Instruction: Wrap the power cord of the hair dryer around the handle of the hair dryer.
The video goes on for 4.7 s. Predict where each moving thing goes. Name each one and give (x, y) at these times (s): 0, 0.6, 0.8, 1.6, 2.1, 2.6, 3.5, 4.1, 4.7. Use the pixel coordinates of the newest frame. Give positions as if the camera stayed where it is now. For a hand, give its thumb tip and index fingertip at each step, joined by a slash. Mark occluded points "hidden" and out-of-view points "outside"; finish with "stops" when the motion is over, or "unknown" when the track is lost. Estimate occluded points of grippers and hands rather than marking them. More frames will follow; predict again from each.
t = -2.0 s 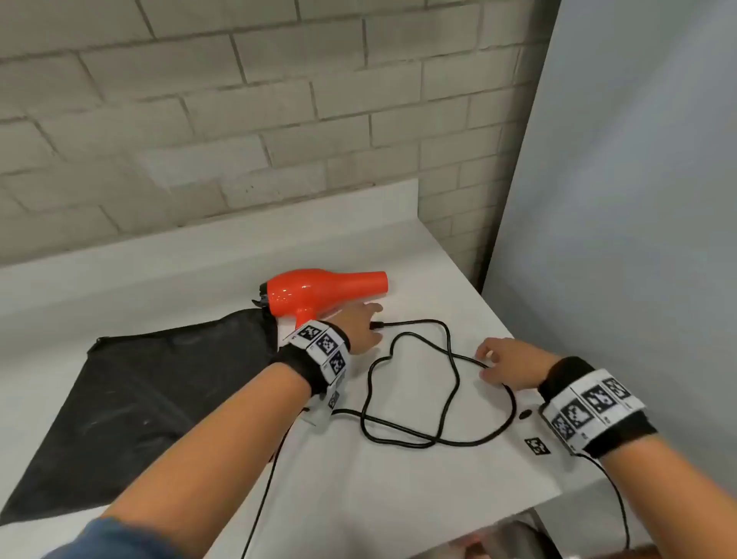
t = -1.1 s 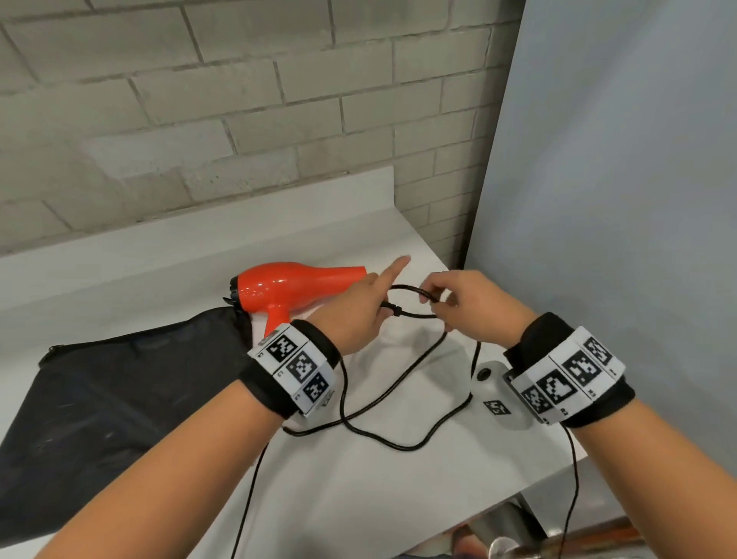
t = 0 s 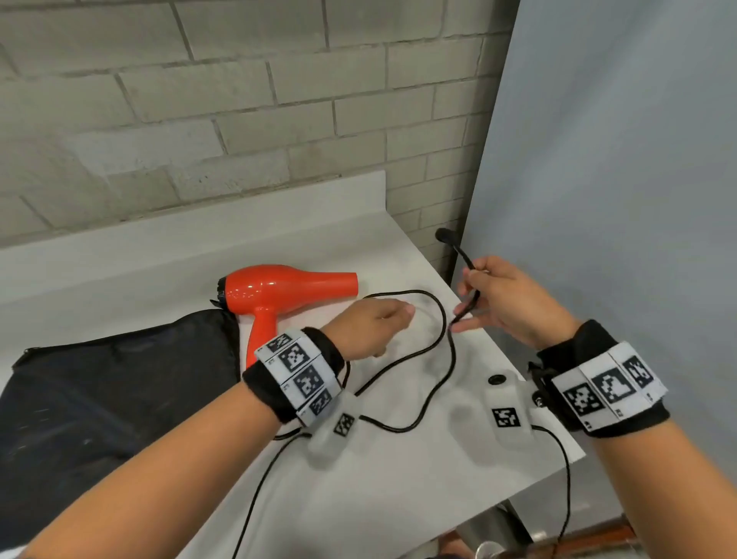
orange hair dryer: (274, 290) (274, 290) (274, 290) (274, 290) (271, 297) (291, 326) (261, 364) (275, 345) (288, 343)
black power cord with plug: (421, 349) (343, 351) (333, 351) (385, 367) (377, 383) (404, 348) (345, 357) (343, 338) (307, 276)
left hand: (412, 303)/(414, 309) (322, 272)/(327, 294) (316, 264)/(327, 281) (358, 406)/(368, 395) (285, 355)/(287, 317) (306, 322)/(318, 328) (263, 242)/(280, 218) (256, 176)/(274, 200) (276, 196)/(285, 163)
right hand: (462, 269)/(463, 276) (401, 301)/(388, 300) (419, 314)/(402, 320) (472, 362)/(468, 348) (360, 367)/(354, 350) (328, 346)/(314, 322) (319, 207)/(310, 215) (321, 207)/(293, 184) (308, 277)/(308, 273)

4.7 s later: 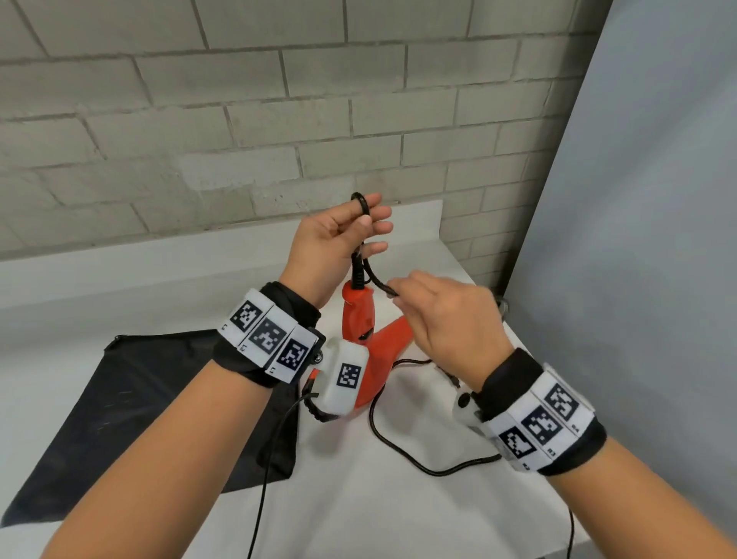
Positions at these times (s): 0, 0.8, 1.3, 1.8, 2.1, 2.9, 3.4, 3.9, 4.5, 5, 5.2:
black power cord with plug: (389, 294) (385, 281) (382, 255) (392, 264) (402, 274) (398, 259) (382, 247) (394, 273) (394, 263) (393, 251) (395, 252)
left hand: (367, 220)/(377, 191) (374, 235)/(397, 253) (366, 219)/(396, 221) (400, 233)/(421, 235) (389, 216)/(407, 266) (388, 225)/(403, 245) (374, 223)/(398, 215) (389, 212)/(419, 270) (386, 225)/(410, 257) (381, 237)/(395, 222) (373, 232)/(393, 219)
right hand: (393, 295)/(387, 292) (391, 226)/(385, 249) (385, 304)/(372, 254) (405, 285)/(395, 274) (385, 232)/(389, 233) (424, 243)/(406, 251) (400, 317)/(392, 296) (412, 270)/(397, 246) (414, 234)/(392, 248) (403, 231)/(401, 246) (405, 232)/(398, 244)

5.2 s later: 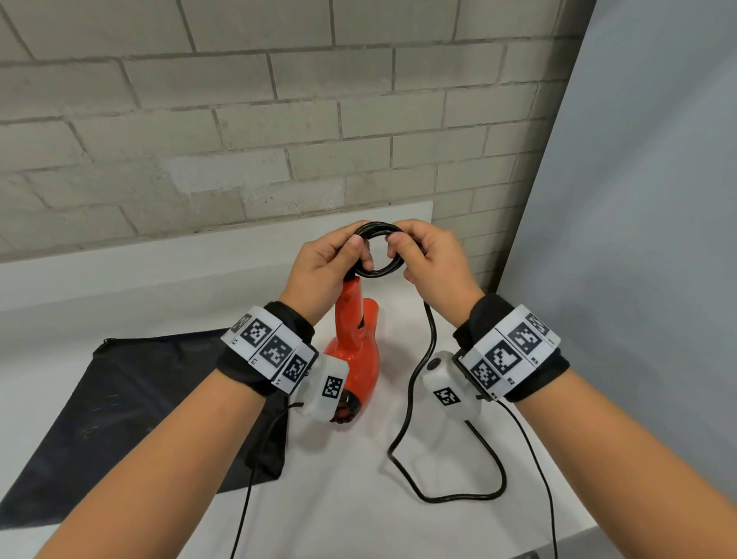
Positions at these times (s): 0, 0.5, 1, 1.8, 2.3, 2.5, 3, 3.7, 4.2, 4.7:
black power cord with plug: (379, 252) (401, 263) (407, 265) (402, 264) (397, 260) (398, 259) (408, 263) (394, 267) (385, 262) (372, 252)
left hand: (357, 233)/(378, 220) (374, 238)/(387, 224) (387, 241)/(400, 221) (380, 242)/(394, 220) (374, 239)/(389, 218) (379, 239)/(394, 217) (393, 252)/(401, 215) (378, 240)/(388, 212) (360, 236)/(368, 210) (349, 228)/(350, 229)
right hand: (390, 233)/(382, 245) (454, 261)/(440, 270) (450, 388)/(457, 384) (403, 276)/(419, 287) (392, 272)/(410, 268) (391, 274)/(401, 242) (397, 253)/(408, 240) (410, 276)/(420, 292) (397, 313)/(394, 280) (372, 260)/(357, 245)

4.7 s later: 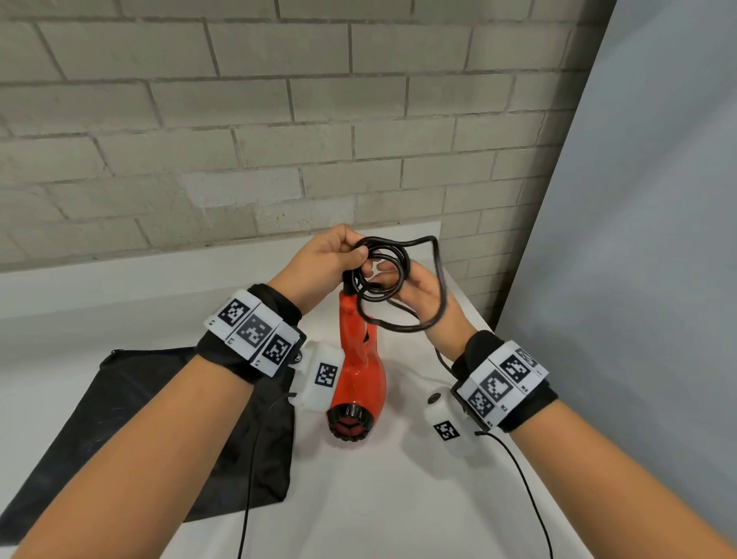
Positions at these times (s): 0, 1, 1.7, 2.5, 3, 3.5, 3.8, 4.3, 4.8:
black power cord with plug: (386, 273) (372, 258) (373, 264) (390, 280) (387, 271) (375, 255) stops
left hand: (364, 249)/(366, 251) (356, 229)/(378, 243) (361, 240)/(373, 247) (386, 240)/(406, 255) (387, 233)/(393, 258) (352, 222)/(367, 242) (358, 224)/(366, 233) stops
right hand: (386, 281)/(372, 266) (426, 302)/(419, 316) (405, 315)/(394, 325) (428, 241)/(414, 254) (416, 187)/(402, 207) (385, 294)/(376, 292) (403, 290)/(402, 294) (420, 281)/(403, 286) (432, 306)/(373, 312)

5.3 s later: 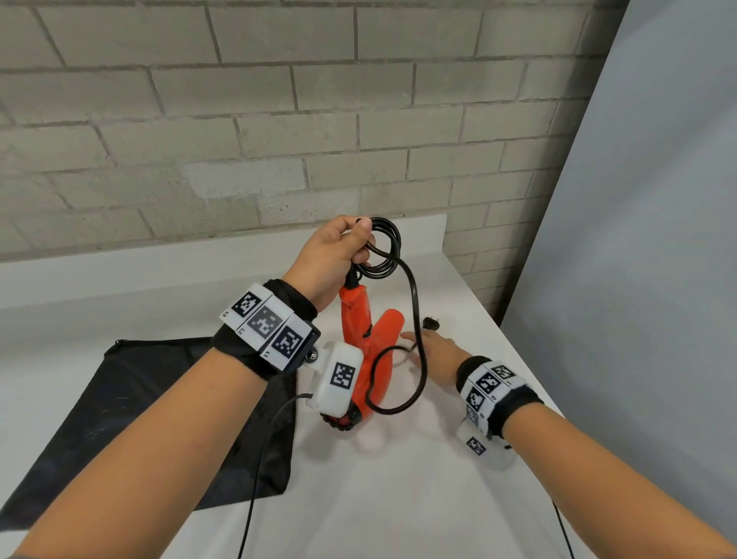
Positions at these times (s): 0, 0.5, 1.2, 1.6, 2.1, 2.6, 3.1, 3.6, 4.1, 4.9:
black power cord with plug: (379, 252) (378, 253) (394, 257) (393, 260) (400, 279) (389, 260) (384, 264) (383, 264) (386, 270) (396, 278)
left hand: (366, 221)/(373, 227) (368, 221)/(377, 228) (380, 222)/(398, 229) (380, 219)/(403, 230) (403, 236)/(414, 261) (370, 218)/(386, 235) (374, 218)/(384, 249) (376, 216)/(385, 253) (388, 240)/(395, 245) (401, 251)/(417, 243)
right hand: (413, 354)/(400, 336) (452, 294)/(448, 298) (423, 249)/(458, 242) (419, 263)/(429, 257) (403, 264)/(386, 239) (440, 351)/(434, 341) (398, 309)/(395, 312) (382, 280)/(368, 271) (435, 314)/(430, 303) (411, 216)/(397, 227)

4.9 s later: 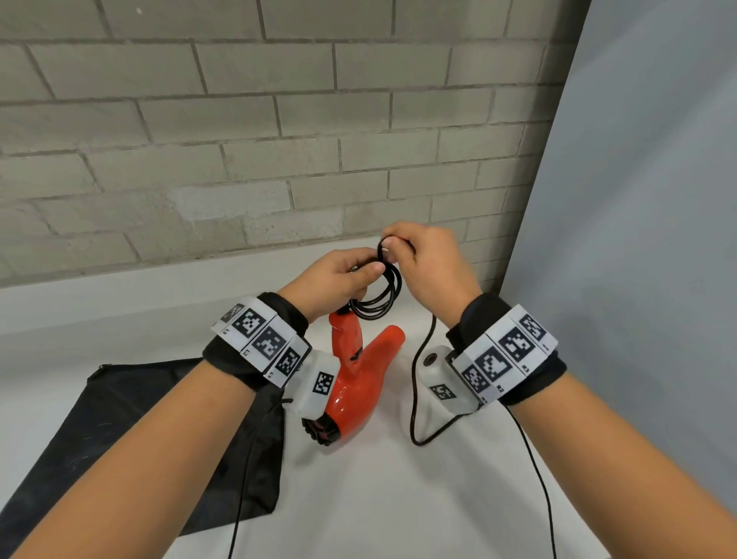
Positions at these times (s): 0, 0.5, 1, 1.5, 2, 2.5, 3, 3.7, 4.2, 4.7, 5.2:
orange hair dryer: (357, 378) (360, 379) (366, 374) (364, 372) (356, 374) (353, 376) (348, 375) (340, 377) (336, 379) (343, 381) (350, 383)
black power cord with plug: (378, 292) (376, 283) (383, 281) (378, 275) (375, 275) (385, 280) (366, 275) (364, 282) (358, 282) (362, 288) (372, 285)
left hand: (381, 265)/(396, 257) (370, 252)/(383, 243) (374, 247)/(387, 243) (363, 244)/(379, 241) (366, 244)/(385, 242) (376, 257)/(392, 240) (345, 245)/(362, 230) (348, 249)/(366, 248) (349, 251)/(364, 254) (362, 255)/(369, 263) (376, 264)/(389, 246)
right hand: (389, 233)/(377, 243) (443, 315)/(433, 308) (468, 390)/(453, 389) (418, 326)/(418, 321) (374, 276)/(384, 262) (386, 278)/(386, 256) (420, 371)/(424, 381) (371, 313)/(363, 323) (356, 307)/(347, 295) (394, 276)/(388, 290) (404, 216)/(391, 225)

